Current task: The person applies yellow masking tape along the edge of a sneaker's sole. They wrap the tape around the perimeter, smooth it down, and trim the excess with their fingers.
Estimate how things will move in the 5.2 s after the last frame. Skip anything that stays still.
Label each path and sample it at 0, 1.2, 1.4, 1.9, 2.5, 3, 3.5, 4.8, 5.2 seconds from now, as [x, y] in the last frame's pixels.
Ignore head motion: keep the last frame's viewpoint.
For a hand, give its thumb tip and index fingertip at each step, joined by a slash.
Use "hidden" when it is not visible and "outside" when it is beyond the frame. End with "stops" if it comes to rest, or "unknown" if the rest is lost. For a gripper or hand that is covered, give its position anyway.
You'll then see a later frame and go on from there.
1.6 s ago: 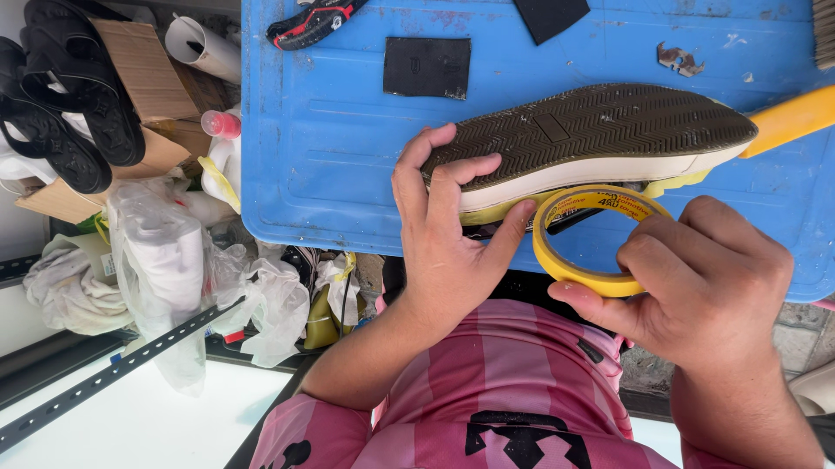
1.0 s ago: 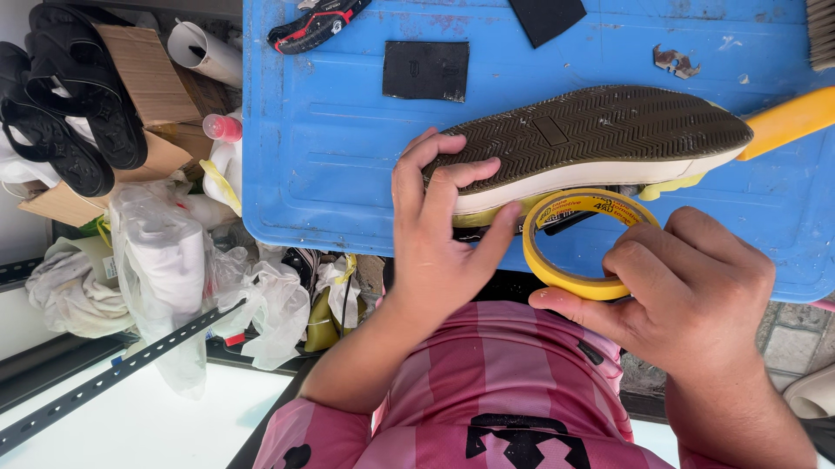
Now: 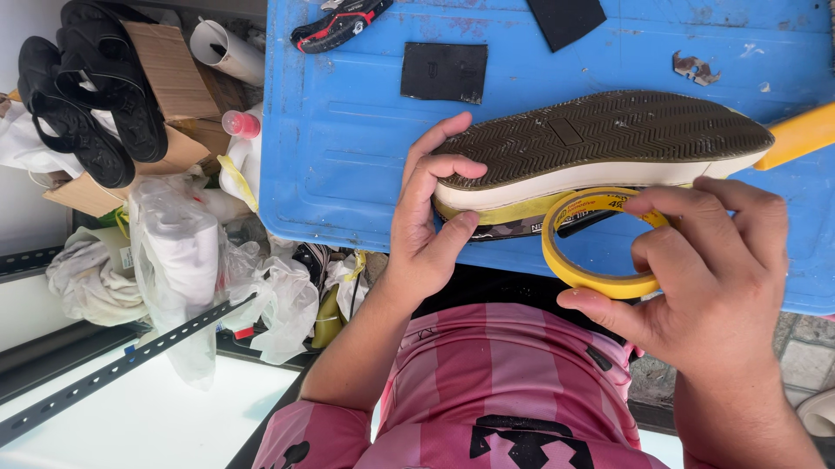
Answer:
roll of yellow masking tape: [609, 241] [657, 254] [653, 248] [647, 244] [649, 234] [654, 249] [642, 253] [666, 246] [665, 245]
left hand: [472, 215]/[476, 174] [544, 207]/[528, 176] [543, 206]/[528, 175] [540, 200]/[529, 172] [548, 192]/[513, 172] [561, 210]/[518, 170] [571, 204]/[531, 179] [569, 194]/[534, 181] [575, 195]/[586, 169]
right hand: [560, 293]/[661, 275] [595, 309]/[676, 288] [591, 309]/[664, 284] [579, 307]/[651, 261] [661, 231]/[667, 209] [660, 206]/[700, 217] [664, 210]/[698, 220] [668, 205]/[713, 250] [671, 205]/[716, 249]

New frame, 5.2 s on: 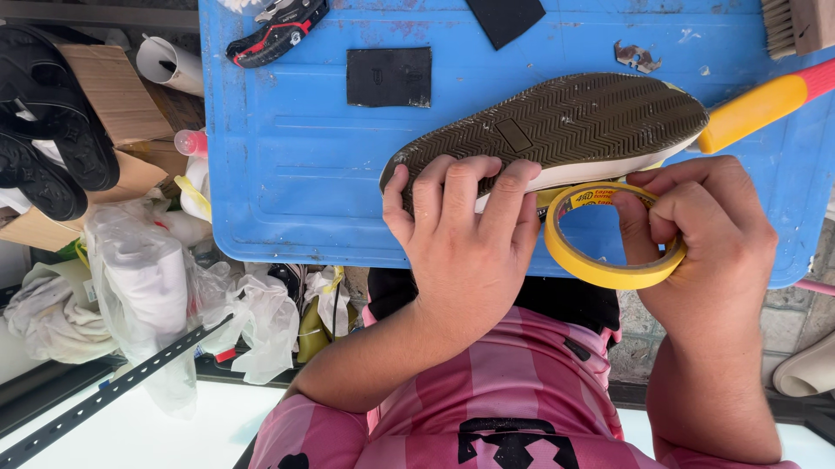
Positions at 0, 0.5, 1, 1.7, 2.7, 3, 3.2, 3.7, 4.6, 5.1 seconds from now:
roll of yellow masking tape: [616, 234] [613, 231] [625, 215] [616, 192] [602, 239] [609, 240] [627, 222] [670, 212] [662, 215] [660, 215]
left hand: [524, 192]/[528, 166] [526, 191]/[528, 167] [507, 192]/[517, 162] [531, 190]/[530, 139] [548, 173]/[554, 132] [554, 182]/[561, 138] [553, 179]/[561, 135] [552, 179]/[557, 138] [561, 174]/[556, 145] [571, 180]/[557, 150]
right hand: [619, 193]/[664, 234] [616, 195]/[660, 228] [626, 183]/[674, 199] [641, 157]/[669, 158] [608, 201]/[657, 191] [609, 200]/[650, 200] [624, 189]/[657, 175] [665, 182]/[704, 182] [680, 181]/[716, 191] [679, 188]/[716, 196]

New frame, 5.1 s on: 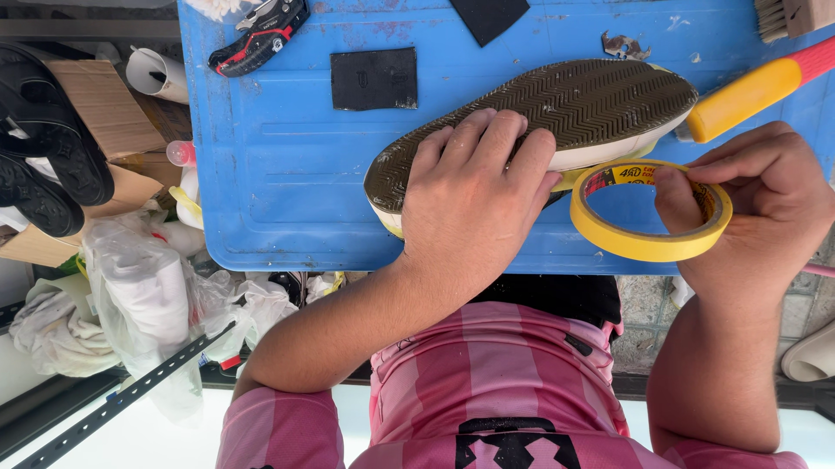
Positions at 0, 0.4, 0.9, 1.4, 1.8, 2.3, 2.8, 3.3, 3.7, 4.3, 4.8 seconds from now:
roll of yellow masking tape: [650, 210] [644, 216] [627, 234] [610, 241] [607, 242] [645, 231] [683, 216] [669, 218] [662, 215] [688, 206] [692, 212]
left hand: [554, 179]/[537, 149] [562, 175]/[543, 148] [568, 177]/[542, 145] [569, 178]/[541, 144] [571, 174]/[545, 137] [572, 175]/[542, 139] [572, 181]/[539, 143] [561, 193]/[535, 143] [554, 186]/[533, 146] [558, 184]/[534, 143] [616, 189]/[613, 176]
right hand: [669, 181]/[706, 188] [664, 173]/[698, 178] [646, 203]/[654, 199] [616, 214]/[634, 209] [608, 220]/[625, 215] [603, 279]/[705, 238] [671, 275]/[727, 228] [633, 275]/[709, 244] [626, 267]/[709, 244] [660, 253]/[732, 232] [658, 280]/[680, 249]

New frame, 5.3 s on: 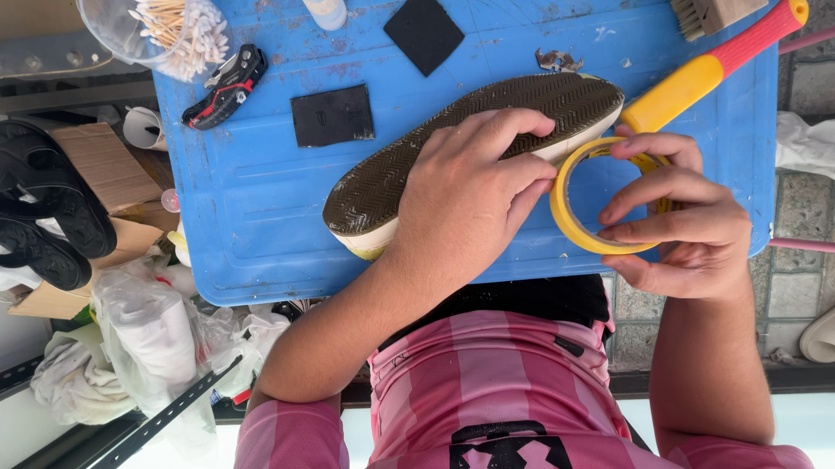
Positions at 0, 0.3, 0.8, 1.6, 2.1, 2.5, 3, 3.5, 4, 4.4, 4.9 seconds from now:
roll of yellow masking tape: [612, 195] [609, 189] [620, 190] [619, 197] [619, 173] [619, 176] [656, 178] [664, 196] stops
left hand: [548, 187]/[546, 174] [534, 196]/[525, 192] [555, 191]/[556, 177] [543, 178]/[553, 176] [561, 169]/[557, 153] [551, 171]/[548, 165] [561, 175]/[552, 169] [563, 188]/[562, 179] [519, 179]/[520, 113] [432, 247]/[408, 176] [423, 236]/[400, 179]
right hand: [600, 266]/[609, 238] [597, 251]/[615, 233] [594, 253]/[607, 236] [578, 253]/[597, 252] [583, 236]/[583, 206] [548, 231]/[571, 206] [581, 225]/[609, 223] [532, 230]/[580, 189] [536, 197]/[556, 197] [532, 194]/[555, 196] [529, 195]/[556, 201]

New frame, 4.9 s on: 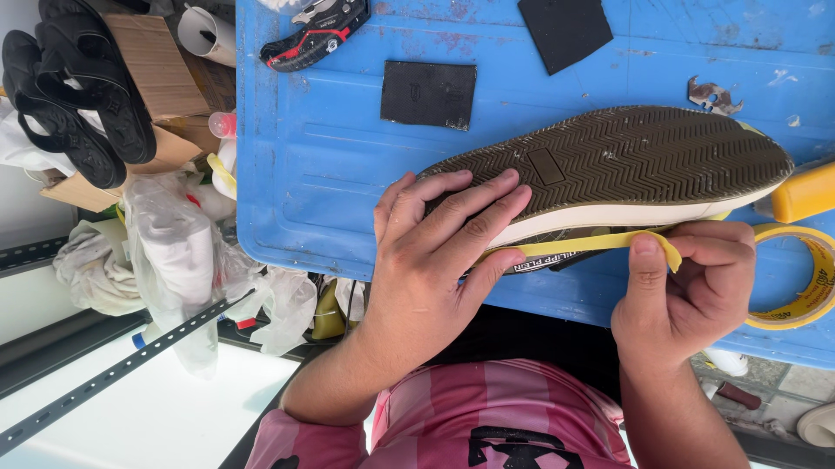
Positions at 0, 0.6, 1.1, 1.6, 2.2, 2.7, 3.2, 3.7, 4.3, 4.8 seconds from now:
sneaker with dark brown tread and white sole edge: [603, 175] [607, 177] [608, 172] [615, 175] stops
left hand: [522, 258]/[521, 191] [517, 244]/[527, 196] [533, 243]/[524, 202] [549, 234]/[528, 206] [584, 223]/[541, 190] [591, 215]/[538, 198] [593, 214]/[538, 199] [593, 215]/[541, 198] [592, 216]/[538, 193] [565, 224]/[550, 185]
right hand: [643, 237]/[672, 252] [642, 237]/[670, 252] [635, 232]/[660, 256] [633, 234]/[661, 254] [636, 237]/[664, 249] [635, 233]/[660, 248] [646, 231]/[666, 245] [666, 232]/[669, 250] [667, 228]/[670, 236] [683, 213]/[702, 238]

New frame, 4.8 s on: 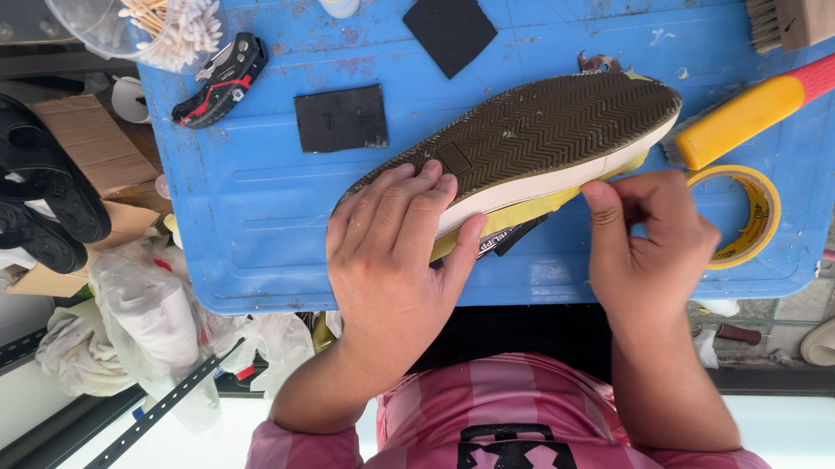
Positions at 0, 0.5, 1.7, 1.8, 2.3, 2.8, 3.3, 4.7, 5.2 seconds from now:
left hand: [475, 215]/[448, 183] [472, 213]/[443, 182] [466, 215]/[450, 168] [463, 216]/[445, 168] [466, 217]/[450, 166] [458, 207]/[446, 159] [545, 187]/[547, 146] [527, 189]/[540, 140] [528, 188]/[541, 139]
right hand: [590, 181]/[614, 200] [501, 201]/[504, 154] [498, 204]/[493, 165] [517, 193]/[502, 152] [578, 185]/[579, 134] [602, 180]/[644, 165] [576, 182]/[594, 197] [595, 174]/[623, 182] [583, 178]/[600, 180]

